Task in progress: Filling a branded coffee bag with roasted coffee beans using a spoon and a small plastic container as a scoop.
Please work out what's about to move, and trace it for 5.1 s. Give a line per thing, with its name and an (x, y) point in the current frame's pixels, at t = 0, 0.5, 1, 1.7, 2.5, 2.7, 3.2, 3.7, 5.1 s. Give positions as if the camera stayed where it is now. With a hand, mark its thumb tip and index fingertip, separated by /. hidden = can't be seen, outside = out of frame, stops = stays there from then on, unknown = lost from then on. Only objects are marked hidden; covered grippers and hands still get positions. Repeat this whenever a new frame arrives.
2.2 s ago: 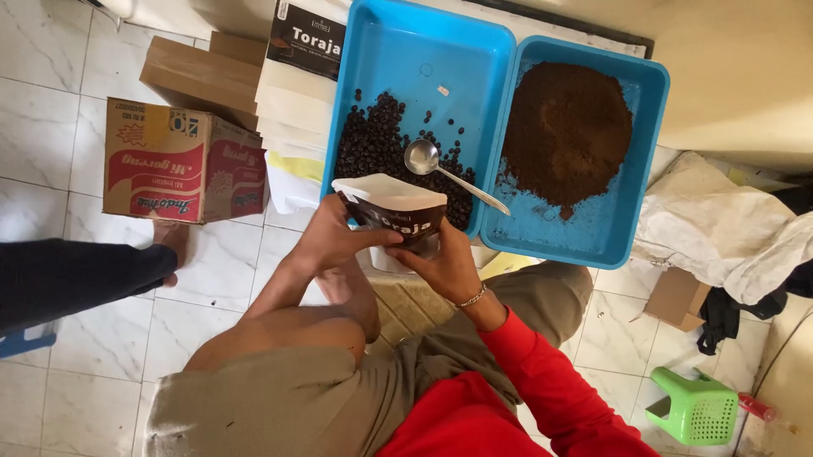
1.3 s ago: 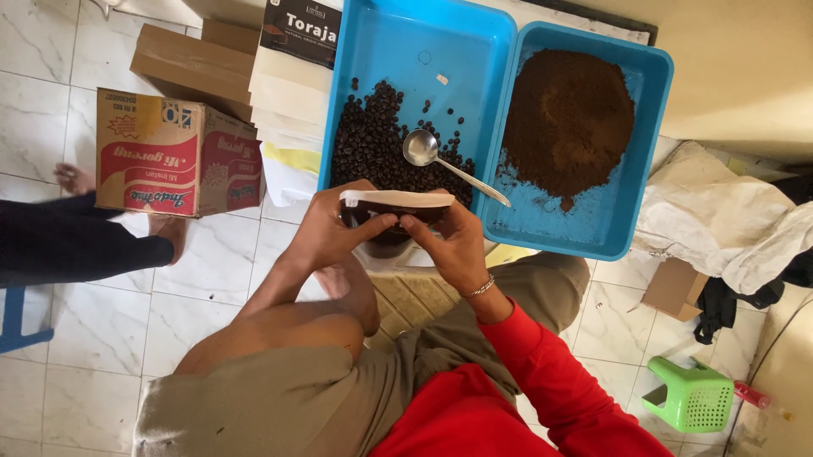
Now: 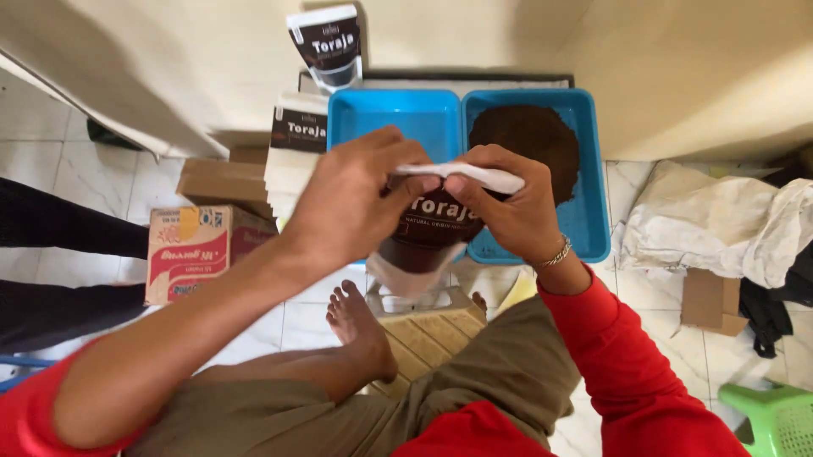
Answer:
filled Toraja coffee pouch: (432, 226) (456, 219) (453, 214) (462, 177) (400, 43) (400, 39) (383, 54) stops
left hand: (429, 178)/(424, 179) (429, 174)/(432, 188) (422, 193)/(430, 200) (423, 171)/(434, 169) (386, 155)/(375, 113) (385, 170)/(375, 128) (390, 252)/(389, 244) (457, 228)/(460, 223) (275, 167)/(234, 158)
right hand: (447, 181)/(454, 180) (449, 184)/(456, 185) (464, 199)/(472, 201) (475, 226)/(478, 205) (433, 53)/(438, 46) (437, 71)/(436, 59) (407, 249)/(411, 235) (468, 238)/(445, 238) (449, 249)/(430, 252)

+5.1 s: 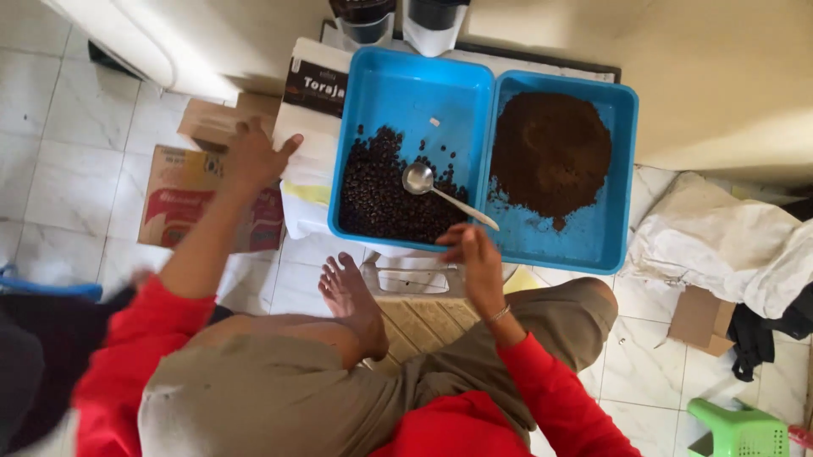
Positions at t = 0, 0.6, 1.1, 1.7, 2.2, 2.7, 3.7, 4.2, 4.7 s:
white and brown Toraja coffee pouch: (311, 105) (298, 111) (432, 118) (453, 140) (431, 184) (470, 252) (464, 231) (484, 184) (489, 184)
left hand: (298, 133)/(256, 121) (282, 129)/(270, 130) (362, 149)/(359, 134) (380, 155)/(376, 151) (313, 117)/(378, 137) (421, 220)/(420, 208) (407, 177)/(417, 198) (409, 188)/(394, 201) (427, 206)/(404, 211)
right hand: (474, 230)/(452, 232) (444, 241)/(429, 242) (500, 135)/(524, 96) (495, 149)/(501, 132) (476, 157)/(483, 159) (421, 207)/(429, 213) (443, 185)/(426, 197) (477, 243)/(477, 175) (448, 270)/(466, 183)

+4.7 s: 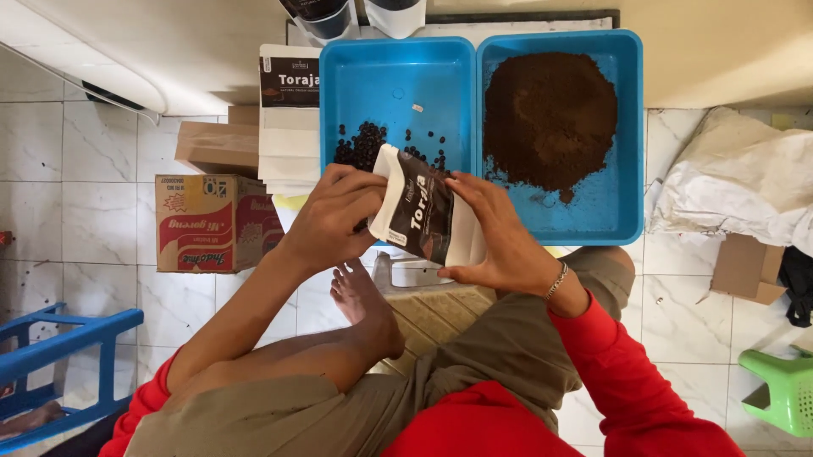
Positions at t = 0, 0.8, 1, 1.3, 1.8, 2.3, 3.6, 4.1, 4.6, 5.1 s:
white and brown Toraja coffee pouch: (427, 213) (421, 193) (425, 196) (402, 159) (411, 165) (408, 167) (413, 160) (452, 178) (452, 183) (469, 190)
left hand: (401, 212)/(374, 222) (384, 188)/(393, 187) (388, 188)/(384, 193) (339, 155)/(357, 157) (369, 166)/(374, 171) (344, 152)/(332, 173) (371, 206)/(341, 198) (388, 246)/(363, 239) (407, 244)/(387, 243) (408, 238)/(403, 242)
right hand: (437, 274)/(445, 178) (428, 239)/(456, 165) (428, 242)/(459, 167) (496, 207)/(522, 163) (483, 182)/(492, 154) (480, 188)/(477, 183) (491, 213)/(474, 173) (561, 166)/(522, 110) (541, 169)/(522, 120) (574, 149)/(530, 108)

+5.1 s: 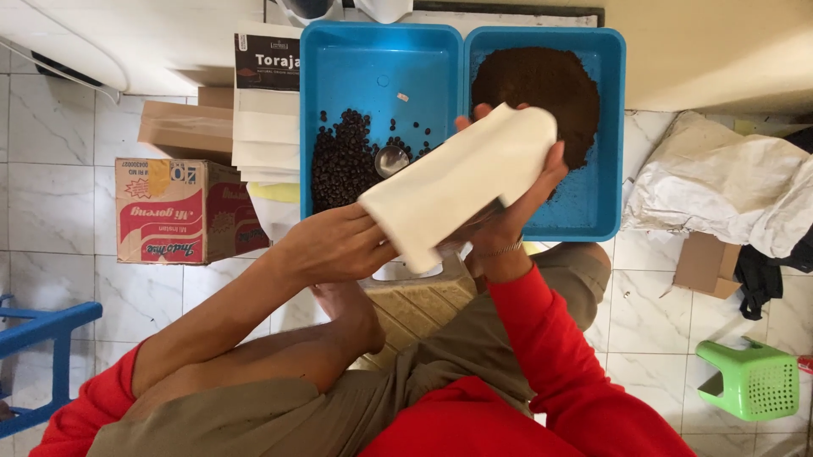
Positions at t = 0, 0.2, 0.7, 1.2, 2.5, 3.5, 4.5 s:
white and brown Toraja coffee pouch: (462, 184) (493, 180) (415, 233) (389, 226) (286, 155) (289, 235) (297, 191)
metal spoon: (395, 163) (395, 163) (395, 163) (395, 163) (381, 120) (380, 154) (422, 137)
left hand: (400, 233)/(395, 236) (399, 251)/(421, 246) (407, 281)/(434, 184) (382, 253)/(394, 175) (322, 175)/(248, 97) (338, 275)/(332, 178) (346, 211)/(312, 138)
right hand: (568, 146)/(525, 103) (560, 135)/(521, 101) (484, 160)/(452, 146) (425, 198)/(412, 193) (420, 118)/(428, 118) (416, 151)/(411, 155) (485, 146)/(477, 148)

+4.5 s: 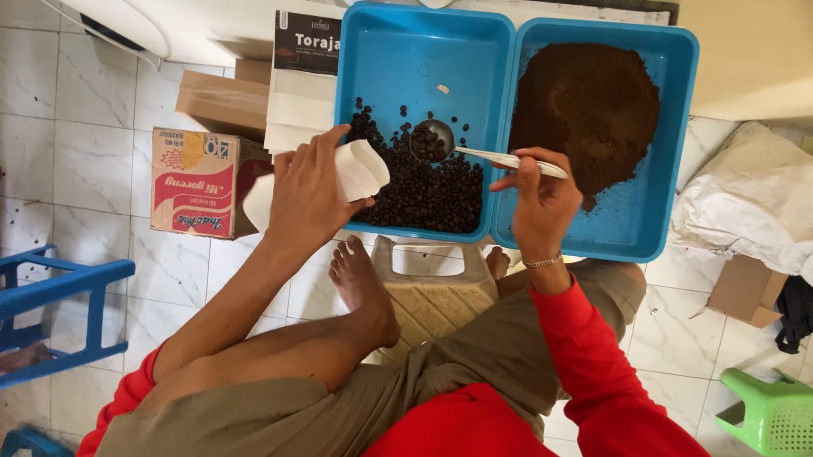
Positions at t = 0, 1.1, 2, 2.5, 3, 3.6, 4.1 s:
white and brown Toraja coffee pouch: (324, 182) (349, 165) (305, 172) (314, 172) (364, 187) (377, 187) (340, 182)
metal spoon: (470, 151) (511, 125) (463, 137) (439, 163) (464, 150) (431, 186) (480, 145)
left hand: (372, 205)/(344, 128) (394, 188)/(330, 105) (345, 186)/(274, 121) (354, 188)/(283, 123) (390, 218)/(355, 148) (412, 211)/(375, 121) (365, 171)/(319, 129)
right hand: (528, 156)/(517, 156) (614, 204)/(596, 184) (509, 159)/(499, 147) (487, 170)/(475, 167) (551, 165)/(529, 155) (560, 266)/(517, 244) (540, 168)/(524, 159)

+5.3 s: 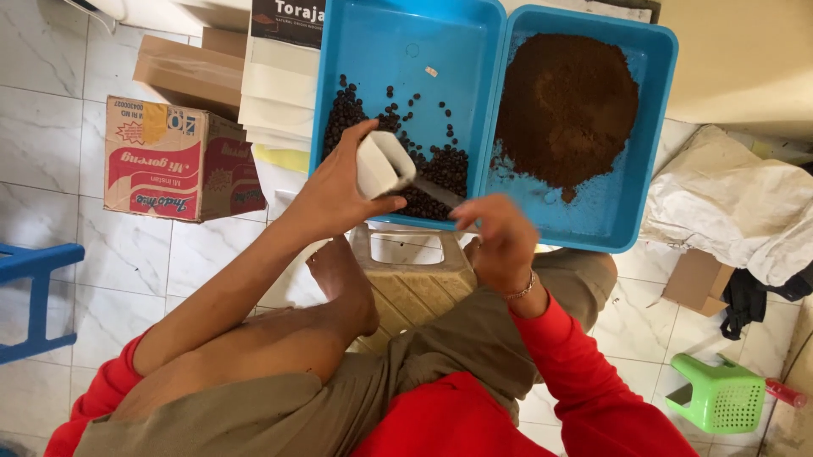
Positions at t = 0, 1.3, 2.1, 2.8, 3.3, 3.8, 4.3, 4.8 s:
white and brown Toraja coffee pouch: (375, 175) (345, 198) (353, 159) (336, 143) (360, 167) (363, 199) (360, 183) (355, 181)
metal spoon: (429, 188) (438, 133) (494, 121) (440, 151) (451, 150) (442, 168) (488, 103) (472, 150)
left hand: (407, 202)/(374, 122) (384, 213)/(354, 152) (398, 174)/(355, 89) (370, 158)/(322, 80) (407, 185)/(366, 111) (404, 204)/(377, 153) (402, 187)/(372, 117) (397, 186)/(364, 116)
right hand: (478, 226)/(476, 234) (504, 142)/(482, 134) (587, 196)/(560, 161) (486, 167)/(473, 158) (512, 160)/(491, 154) (526, 208)/(487, 192) (540, 139)/(520, 123) (529, 170)/(509, 161)

